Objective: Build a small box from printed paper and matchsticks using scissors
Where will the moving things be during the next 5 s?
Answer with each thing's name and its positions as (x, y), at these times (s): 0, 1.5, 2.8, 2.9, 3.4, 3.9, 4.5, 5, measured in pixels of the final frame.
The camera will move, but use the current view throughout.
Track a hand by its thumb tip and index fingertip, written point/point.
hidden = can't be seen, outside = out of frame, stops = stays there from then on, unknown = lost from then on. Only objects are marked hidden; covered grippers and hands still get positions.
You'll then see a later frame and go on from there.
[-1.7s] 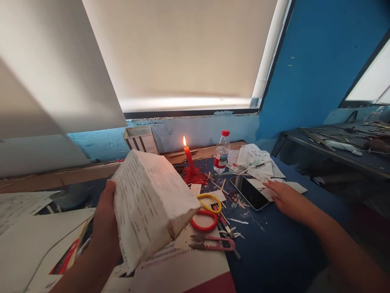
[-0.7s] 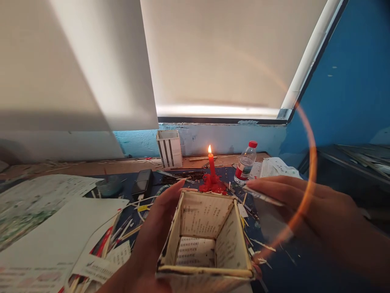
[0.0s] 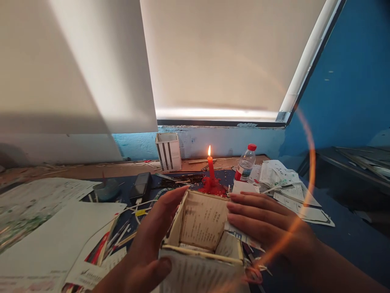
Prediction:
printed paper and matchstick box: (204, 243) (167, 230) (168, 223) (170, 222) (170, 221) (171, 219) stops
folded white paper strip: (245, 210) (233, 229) (218, 227) (231, 230) (207, 243) (222, 229) (214, 234) (214, 231)
left hand: (168, 254)/(183, 192) (174, 250)/(175, 243) (173, 246)/(170, 245) (172, 246)/(170, 244) (174, 248)/(171, 246) (176, 244)/(173, 245) stops
right hand: (247, 242)/(229, 223) (221, 228)/(226, 238) (193, 204)/(204, 209) (196, 196)/(205, 202) (188, 216)/(201, 219) (195, 210)/(211, 216) (193, 213)/(207, 217) (196, 208)/(211, 214)

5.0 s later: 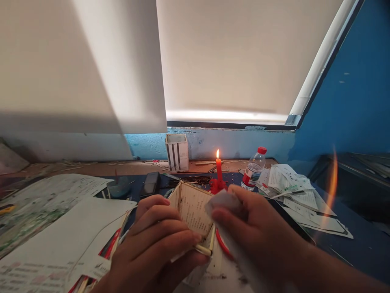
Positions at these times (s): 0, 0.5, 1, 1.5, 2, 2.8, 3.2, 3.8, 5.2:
printed paper and matchstick box: (193, 216) (194, 213) (193, 215) (194, 214) (197, 219) (183, 229) (183, 226) (183, 227) (173, 233)
folded white paper strip: (233, 232) (229, 228) (235, 228) (229, 237) (257, 219) (258, 229) (247, 210) (250, 203) (256, 211)
left hand: (198, 242)/(196, 242) (197, 236)/(196, 240) (195, 238)/(195, 243) (197, 240)/(196, 241) (193, 251)/(192, 247) (185, 233)/(173, 183) (173, 241)/(174, 185) (176, 230)/(171, 183) (151, 251)/(174, 174)
right hand: (214, 208)/(229, 215) (213, 214)/(229, 221) (215, 209)/(232, 217) (212, 219)/(227, 224) (227, 182)/(228, 187) (218, 195)/(220, 203) (195, 178)/(200, 185) (195, 191)/(205, 192) (203, 187)/(214, 192)

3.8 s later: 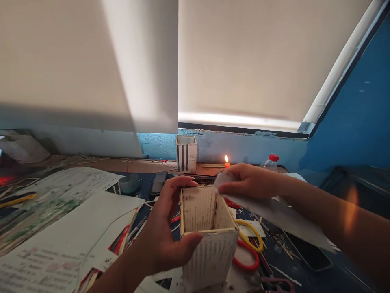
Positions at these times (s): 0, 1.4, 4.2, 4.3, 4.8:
printed paper and matchstick box: (207, 231) (202, 237) hidden (230, 273) (225, 267)
folded white paper strip: (274, 213) (283, 222) (298, 230) (297, 229) (289, 246)
left hand: (202, 233)/(193, 185) (186, 253)/(198, 176) unknown
right hand: (216, 195)/(223, 197) (225, 192)/(233, 197) (248, 210)/(248, 211) (249, 208)/(252, 210) (264, 256)/(264, 238)

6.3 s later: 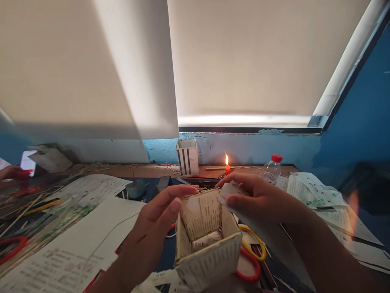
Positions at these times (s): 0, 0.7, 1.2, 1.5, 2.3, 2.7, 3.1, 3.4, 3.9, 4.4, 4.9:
printed paper and matchstick box: (208, 238) (217, 236) (218, 224) (221, 224) (203, 216) (206, 213) (206, 211) (205, 210) (208, 210) (206, 210) (204, 209)
folded white paper strip: (256, 224) (266, 237) (260, 208) (284, 219) (246, 213) (240, 205) (244, 196) (243, 197) (243, 192) (239, 195) (236, 204)
left hand: (180, 201)/(193, 192) (218, 261)/(225, 227) (210, 230)/(215, 235) (220, 236)/(224, 243) (215, 226)/(219, 237) (215, 225)/(221, 236) (214, 225)/(220, 234) (214, 225)/(219, 233) (216, 226)/(222, 234) (214, 224)/(220, 232) (214, 225)/(219, 232)
right hand: (225, 204)/(217, 190) (235, 214)/(234, 209) (250, 178)/(251, 188) (250, 177)/(250, 179) (226, 201)/(231, 198) (227, 202)/(232, 200) (227, 198)/(233, 199) (226, 200)/(232, 200) (228, 199)/(233, 198) (226, 199)/(231, 199) (226, 200)/(232, 202)

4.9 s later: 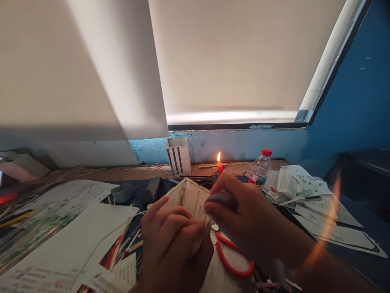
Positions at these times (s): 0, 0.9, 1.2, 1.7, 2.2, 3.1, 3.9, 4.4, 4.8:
folded white paper strip: (223, 202) (228, 191) (225, 203) (225, 201) (224, 200) (222, 205) (227, 191) (226, 191) (230, 186)
left hand: (200, 226)/(205, 234) (201, 226)/(206, 233) (202, 224)/(209, 227) (198, 227)/(205, 231) (196, 224)/(202, 230) (197, 224)/(203, 230) (197, 222)/(203, 228) stops
right hand: (212, 199)/(219, 199) (214, 199)/(219, 199) (212, 207)/(217, 207) (213, 203)/(220, 204) (213, 197)/(219, 199) (213, 198)/(219, 199) (214, 196)/(220, 199) (215, 195)/(220, 197) (217, 195)/(222, 198)

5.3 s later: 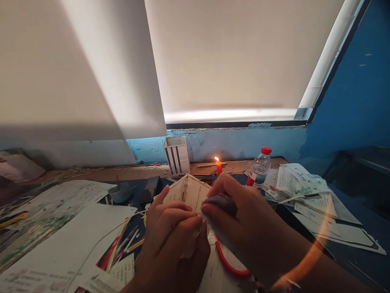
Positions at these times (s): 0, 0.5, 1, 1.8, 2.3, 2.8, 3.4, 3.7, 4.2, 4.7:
folded white paper strip: (221, 204) (224, 200) (226, 190) (222, 203) (224, 200) (227, 190) (227, 191) (230, 185) (223, 201) (229, 189)
left hand: (196, 224)/(203, 227) (195, 225)/(202, 227) (196, 226)/(204, 228) (198, 230)/(207, 234) (198, 229)/(208, 235) (198, 230)/(208, 236) (199, 230)/(209, 236) (198, 230)/(206, 235) stops
right hand: (212, 200)/(218, 202) (212, 199)/(217, 203) (214, 199)/(219, 203) (212, 199)/(218, 201) (214, 198)/(220, 203) (216, 196)/(220, 202) (215, 197)/(219, 202) (221, 187)/(224, 188) (216, 195)/(220, 196) (217, 194)/(220, 198)

